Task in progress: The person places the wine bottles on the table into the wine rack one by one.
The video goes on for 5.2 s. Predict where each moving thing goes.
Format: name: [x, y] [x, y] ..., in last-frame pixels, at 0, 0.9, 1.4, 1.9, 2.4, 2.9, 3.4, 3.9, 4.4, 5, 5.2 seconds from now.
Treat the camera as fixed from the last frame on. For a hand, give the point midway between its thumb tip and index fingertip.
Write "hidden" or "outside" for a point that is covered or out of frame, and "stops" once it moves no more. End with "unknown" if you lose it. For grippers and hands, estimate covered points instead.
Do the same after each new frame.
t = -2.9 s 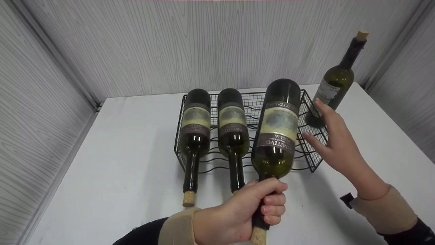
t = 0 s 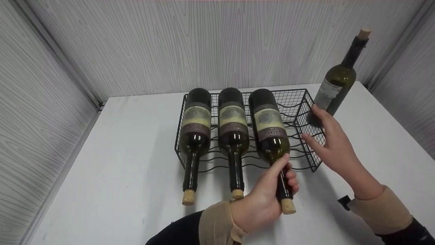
left hand: [287, 157] [294, 177] [289, 169] [289, 171] [288, 170] [288, 171] [288, 170] [289, 170] [293, 171] [307, 200] [314, 213]

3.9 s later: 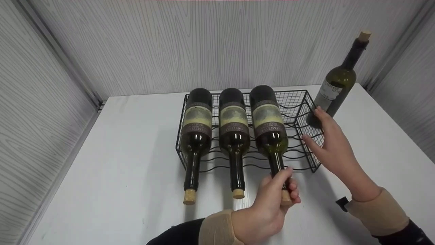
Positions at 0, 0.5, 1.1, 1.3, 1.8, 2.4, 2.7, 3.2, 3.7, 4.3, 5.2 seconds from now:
left hand: [290, 170] [293, 172] [307, 200] [314, 213] [331, 235] [288, 191] [261, 165] [204, 110] [183, 98] [159, 95] [172, 106]

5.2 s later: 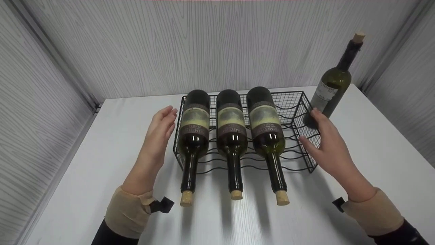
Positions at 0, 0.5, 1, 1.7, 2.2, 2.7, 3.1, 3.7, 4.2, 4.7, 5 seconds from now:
left hand: [169, 107] [174, 115] [174, 120] stops

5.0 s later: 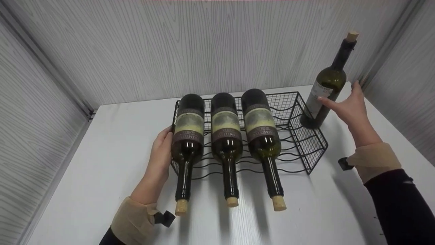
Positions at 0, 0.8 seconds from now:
right hand: [336, 85] [317, 91]

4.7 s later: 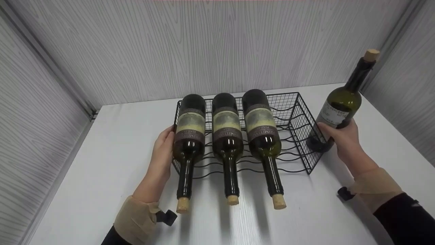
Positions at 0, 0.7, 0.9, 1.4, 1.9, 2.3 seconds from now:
green wine bottle with pale gray label: [340, 107] [357, 96] [365, 88] [373, 83] [360, 96] [343, 111]
right hand: [323, 113] [335, 102] [338, 96] [344, 91] [335, 99] [325, 110]

